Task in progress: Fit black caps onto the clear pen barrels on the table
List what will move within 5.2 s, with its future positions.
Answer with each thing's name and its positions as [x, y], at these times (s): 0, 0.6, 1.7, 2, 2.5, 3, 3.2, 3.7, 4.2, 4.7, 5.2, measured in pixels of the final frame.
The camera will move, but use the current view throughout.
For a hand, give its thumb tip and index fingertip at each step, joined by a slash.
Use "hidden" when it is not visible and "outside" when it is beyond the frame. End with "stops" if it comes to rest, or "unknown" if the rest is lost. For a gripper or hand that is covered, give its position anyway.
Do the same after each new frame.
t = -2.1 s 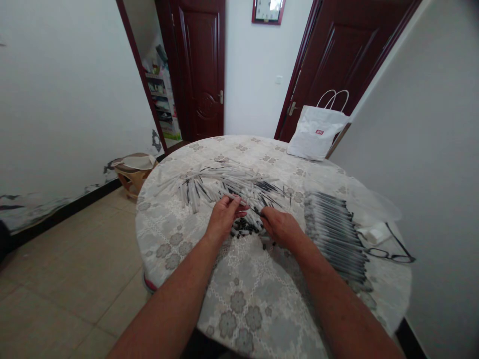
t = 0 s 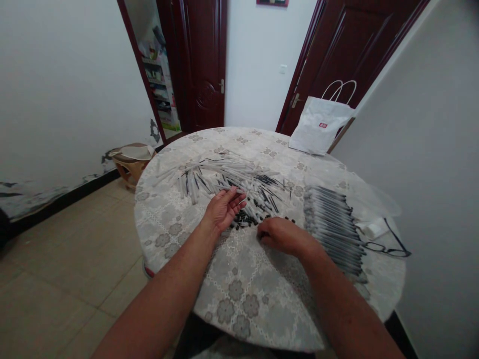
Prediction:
clear pen barrel: [235, 193] [244, 198] [245, 199] [245, 197] [245, 199] [245, 200] [246, 201] [246, 199] [245, 200] [247, 202] [261, 193]
left hand: [237, 188]/[236, 191] [249, 198]/[246, 196] [254, 202]/[250, 199] [252, 201]/[249, 199] [253, 203]/[250, 200] [254, 203]/[251, 202] [255, 204]/[251, 202] [255, 204]/[252, 202] [255, 203]/[253, 202] [256, 210]/[255, 208] [246, 227]/[252, 225]
right hand: [266, 238]/[260, 240] [261, 203]/[262, 202] [262, 204]/[259, 211] [260, 207]/[261, 203] [260, 209]/[260, 206] [260, 210]/[259, 209] [262, 208]/[259, 216] [262, 208]/[261, 216] [261, 208]/[258, 217] [260, 210]/[255, 209] [270, 203]/[266, 201]

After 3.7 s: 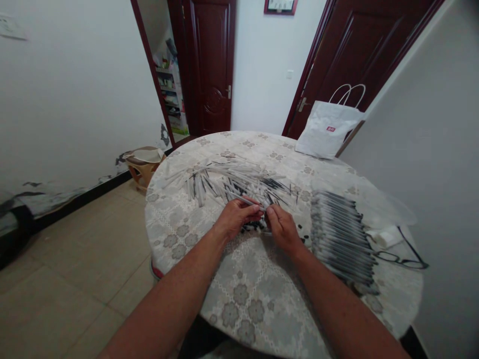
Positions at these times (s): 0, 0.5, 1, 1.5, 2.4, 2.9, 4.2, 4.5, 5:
clear pen barrel: [252, 202] [251, 203] [253, 205] [267, 196] [251, 202] [249, 201] [334, 188] [333, 192] hidden
left hand: [261, 207]/[258, 205] [261, 206]/[259, 205] [262, 214]/[261, 211] [252, 230]/[258, 228] [232, 187]/[231, 186] [237, 189]/[235, 188] [247, 193]/[244, 194] stops
right hand: [268, 211]/[267, 219] [267, 211]/[264, 220] [266, 214]/[261, 212] [276, 206]/[272, 204] [265, 216]/[262, 212] [263, 216]/[260, 213] [348, 193]/[347, 193] [351, 198]/[345, 199] [296, 208]/[294, 207]

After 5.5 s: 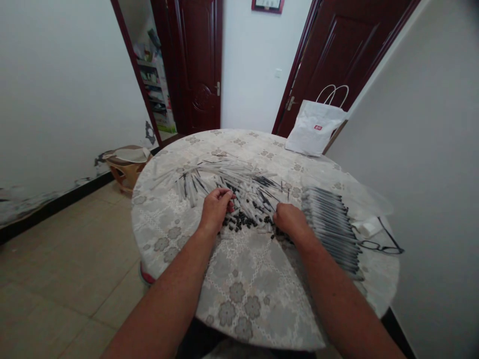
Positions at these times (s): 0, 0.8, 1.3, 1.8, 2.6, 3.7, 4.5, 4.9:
clear pen barrel: [231, 196] [234, 200] [237, 199] [228, 192] [247, 202] [232, 191] [241, 197] [242, 198]
left hand: [233, 192]/[232, 193] [234, 194]/[234, 194] [244, 198]/[243, 199] [224, 186]/[223, 191] [250, 201]/[247, 202] [236, 192]/[232, 190] [244, 194]/[238, 193] [244, 195]/[239, 193]
right hand: [279, 213]/[280, 214] [249, 215]/[249, 214] [252, 212]/[247, 206] [272, 206]/[265, 205] [266, 204]/[256, 199] [250, 224]/[248, 223] [257, 203]/[258, 201] [257, 204]/[258, 202]

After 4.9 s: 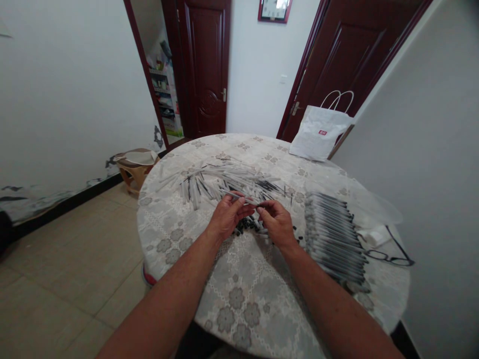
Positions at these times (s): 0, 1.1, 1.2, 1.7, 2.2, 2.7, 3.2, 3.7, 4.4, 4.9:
left hand: [246, 199]/[241, 197] [251, 203]/[246, 200] [251, 203]/[246, 201] [250, 203]/[245, 201] [251, 203]/[246, 201] [252, 204]/[247, 203] [256, 206]/[252, 205] [224, 246]/[230, 239] [239, 223]/[241, 221] [226, 200]/[227, 197]
right hand: [259, 208]/[260, 206] [264, 207]/[261, 218] [266, 206]/[261, 218] [265, 207]/[261, 215] [264, 209]/[261, 212] [262, 209]/[260, 217] [259, 215]/[255, 216] [262, 214]/[259, 211] stops

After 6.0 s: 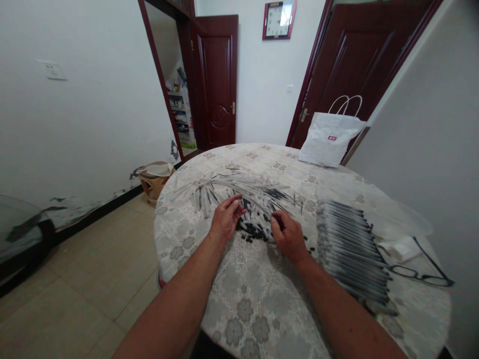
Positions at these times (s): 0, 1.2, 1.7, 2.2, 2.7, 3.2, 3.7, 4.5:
clear pen barrel: [258, 206] [254, 212] [254, 214] [262, 219] [335, 201] hidden hidden hidden
left hand: [241, 201]/[241, 196] [240, 201]/[237, 199] [241, 201]/[239, 199] [249, 203]/[249, 205] [238, 199]/[239, 202] [227, 197]/[229, 199] [230, 198]/[232, 201] [244, 210]/[247, 207]
right hand: [273, 220]/[271, 217] [267, 224]/[264, 220] [263, 220]/[265, 225] [275, 225]/[274, 226] [350, 207]/[347, 207] [323, 209]/[319, 207] [289, 222]/[290, 223] [289, 223]/[289, 225]

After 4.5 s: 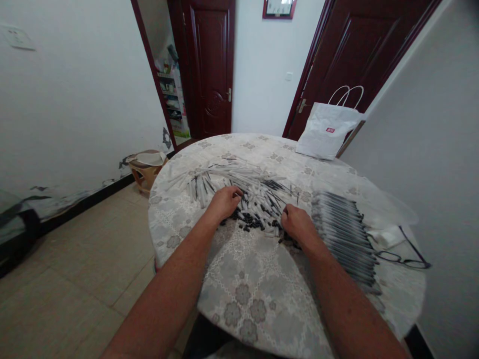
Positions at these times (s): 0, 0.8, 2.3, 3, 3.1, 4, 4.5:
clear pen barrel: hidden [242, 196] [233, 188] [251, 200] [254, 203] [239, 195] [237, 194]
thin black ink refill: [281, 204] [277, 202] [258, 203] hidden hidden hidden hidden
left hand: [241, 200]/[244, 198] [239, 202]/[243, 199] [239, 186]/[234, 185] [263, 204]/[258, 202] [260, 202]/[256, 201] [244, 195]/[239, 193] [242, 194]/[238, 193]
right hand: [285, 213]/[285, 215] [281, 209]/[280, 210] [271, 213]/[269, 214] [266, 208]/[266, 208] [271, 204]/[268, 209] [254, 222]/[254, 223] [260, 221]/[258, 221]

